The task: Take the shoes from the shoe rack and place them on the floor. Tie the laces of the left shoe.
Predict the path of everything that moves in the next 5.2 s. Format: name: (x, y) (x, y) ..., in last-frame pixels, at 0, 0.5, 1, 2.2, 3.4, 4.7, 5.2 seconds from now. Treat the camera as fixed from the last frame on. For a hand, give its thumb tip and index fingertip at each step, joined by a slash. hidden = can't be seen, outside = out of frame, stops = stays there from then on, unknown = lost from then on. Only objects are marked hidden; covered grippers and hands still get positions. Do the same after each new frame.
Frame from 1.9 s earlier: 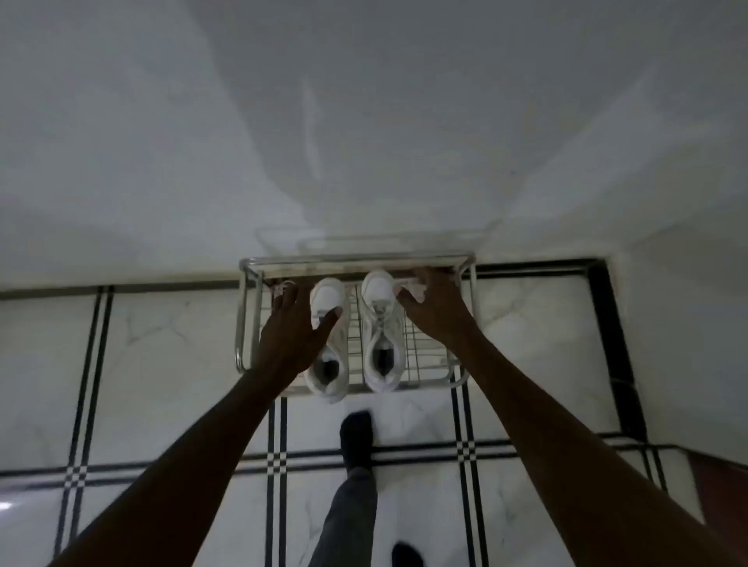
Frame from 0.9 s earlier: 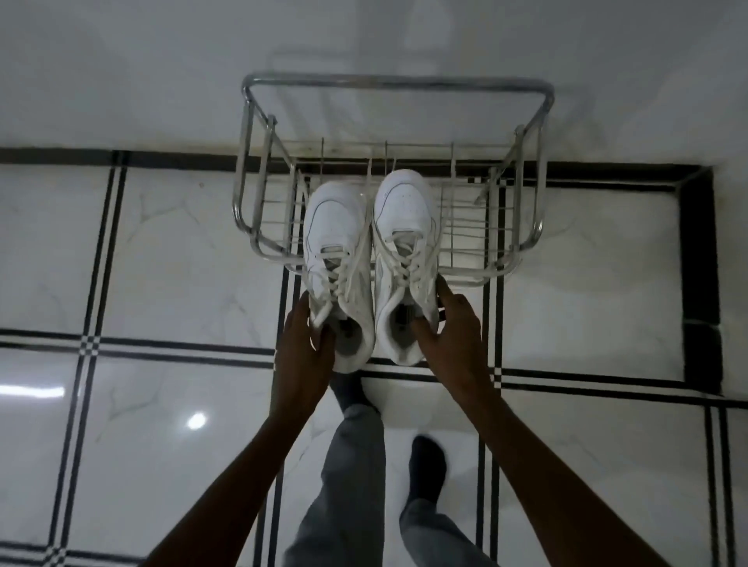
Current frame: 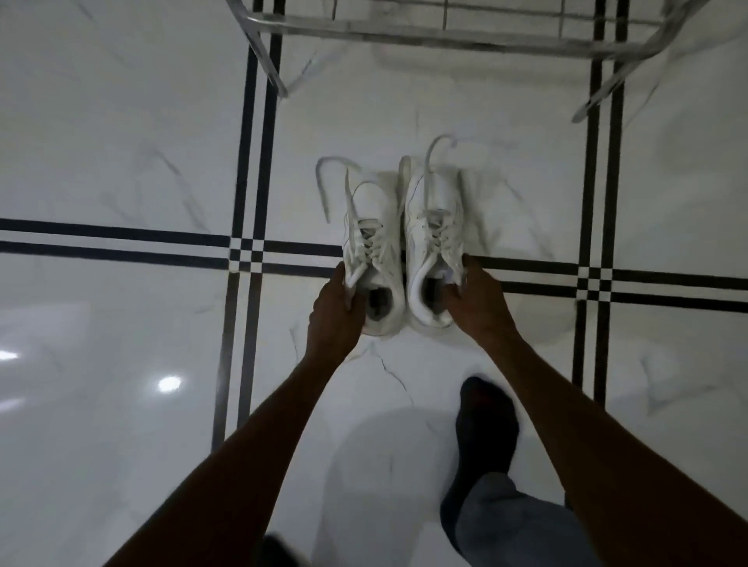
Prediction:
white left sneaker: (374, 254) (371, 268) (355, 273) (335, 303) (339, 300) (346, 284) (348, 280)
left hand: (363, 294)/(344, 264) (365, 263)/(356, 259) (330, 245)/(323, 253) (316, 221)/(335, 247) (340, 243)/(338, 235) (295, 254)/(294, 241) (306, 270)/(301, 252)
right hand: (445, 285)/(454, 262) (378, 256)/(388, 269) (374, 227)/(383, 232) (316, 249)/(342, 271) (347, 239)/(350, 226) (404, 226)/(407, 201) (398, 262)/(390, 264)

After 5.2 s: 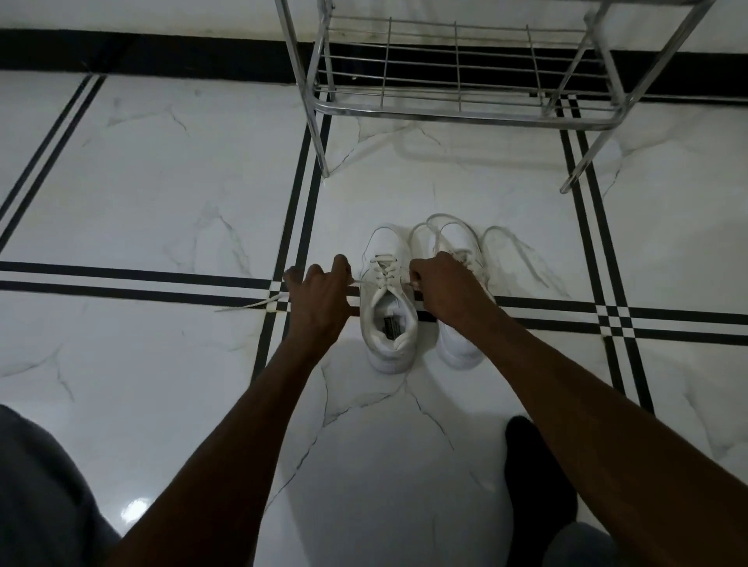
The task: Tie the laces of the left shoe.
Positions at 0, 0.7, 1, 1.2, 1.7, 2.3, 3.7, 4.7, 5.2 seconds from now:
white left sneaker: (388, 298) (374, 307) (379, 305) stops
left hand: (345, 297)/(342, 279) (342, 295)/(350, 298) (347, 297)/(349, 303) (346, 303)/(352, 301) (338, 246)/(356, 268) (359, 260)/(376, 238) (367, 272)/(371, 246) (339, 290)/(342, 289) (347, 278)/(353, 286)
right hand: (431, 287)/(424, 289) (412, 304)/(401, 293) (419, 300)/(417, 305) (421, 297)/(418, 305) (409, 232)/(399, 254) (385, 257)/(391, 240) (381, 263)/(384, 258) (442, 271)/(434, 268) (427, 296)/(417, 297)

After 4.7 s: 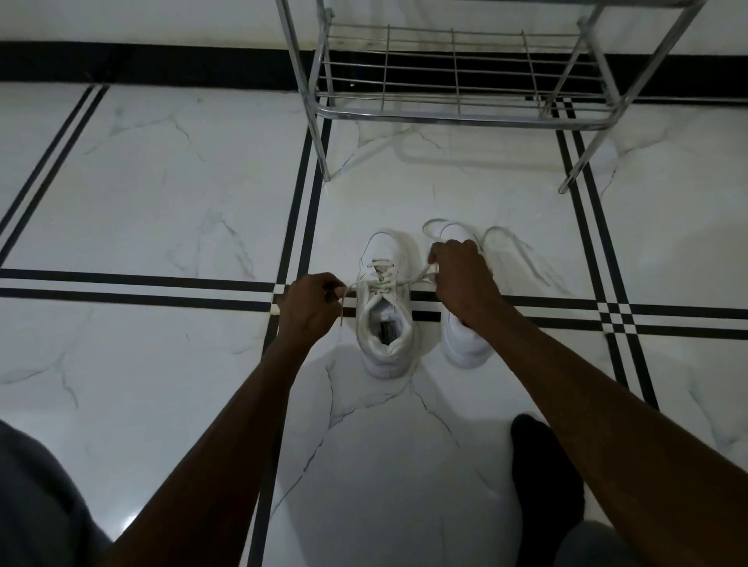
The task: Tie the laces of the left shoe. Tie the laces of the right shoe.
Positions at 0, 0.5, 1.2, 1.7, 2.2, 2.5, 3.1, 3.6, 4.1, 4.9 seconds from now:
white left sneaker: (385, 304) (385, 303) (385, 303) (380, 301) (351, 296) stops
white right sneaker: (465, 295) (465, 295) (465, 295) (465, 295) (465, 295) (470, 296) (445, 298) (436, 302) (437, 309) (440, 308)
left hand: (343, 290)/(346, 289) (351, 278)/(357, 286) (339, 311)/(346, 305) (341, 268)/(363, 283) (330, 245)/(326, 252) (446, 275)/(438, 278) (450, 290)/(444, 274) (427, 280)/(425, 284) (423, 281)/(425, 290) (436, 251)/(440, 263)
right hand: (445, 270)/(437, 268) (430, 295)/(421, 297) (442, 294)/(435, 300) (398, 270)/(397, 288) (398, 262)/(397, 274) (499, 255)/(501, 264) (447, 288)/(454, 274) (443, 281)/(452, 283) (447, 272)/(446, 277) (449, 261)/(450, 255)

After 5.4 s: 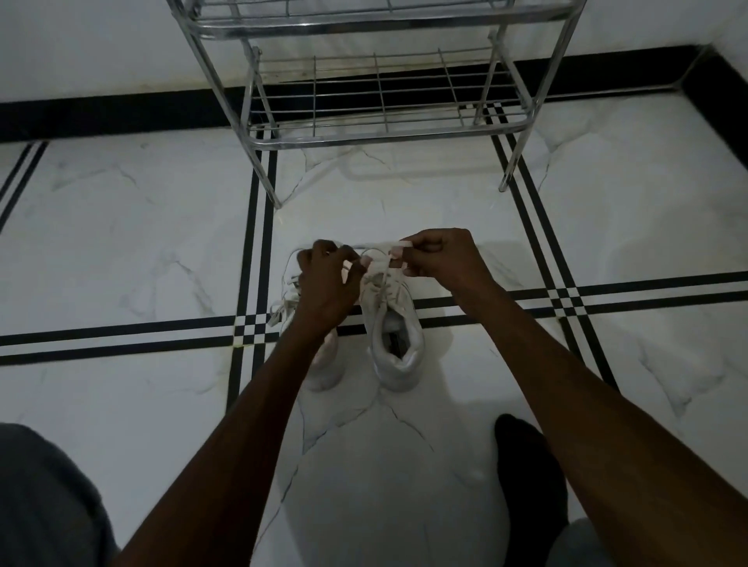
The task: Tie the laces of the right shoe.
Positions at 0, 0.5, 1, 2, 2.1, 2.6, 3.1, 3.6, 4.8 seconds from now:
left hand: (366, 259)/(360, 268) (279, 279)/(272, 290) (362, 303)/(372, 295) (352, 317)/(368, 311) (349, 322)/(362, 310) (354, 319)/(361, 304) (360, 252)/(381, 277) (369, 270)/(383, 253) (366, 277)/(374, 260)
right hand: (398, 251)/(399, 251) (468, 292)/(455, 312) (409, 298)/(407, 300) (415, 299)/(413, 301) (418, 296)/(413, 296) (418, 302)/(421, 306) (415, 232)/(404, 248) (404, 261)/(410, 253) (393, 274)/(394, 273)

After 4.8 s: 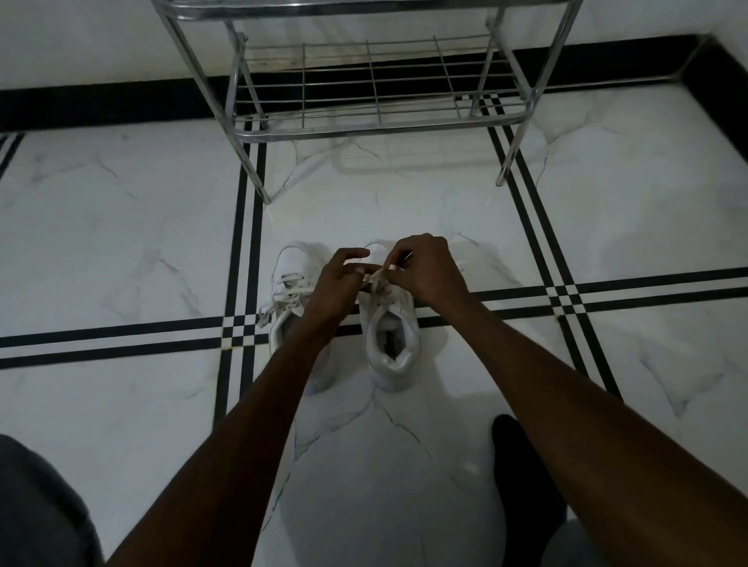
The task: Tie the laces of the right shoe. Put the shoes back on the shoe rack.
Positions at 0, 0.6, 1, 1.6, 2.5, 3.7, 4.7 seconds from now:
white left sneaker: (299, 316) (299, 316) (299, 316) (299, 316) (298, 318) (319, 219) outside
white right sneaker: (389, 317) (388, 313) (387, 313) (388, 313) (389, 314) (403, 207) outside
left hand: (360, 276)/(367, 258) (333, 297)/(339, 297) (326, 315)/(331, 310) (353, 314)/(367, 300) (305, 277)/(285, 256) (311, 250)/(280, 214) outside
right hand: (388, 273)/(388, 272) (438, 291)/(445, 299) (441, 300)/(457, 306) (423, 298)/(419, 298) (392, 317)/(404, 301) (428, 231)/(430, 216) outside

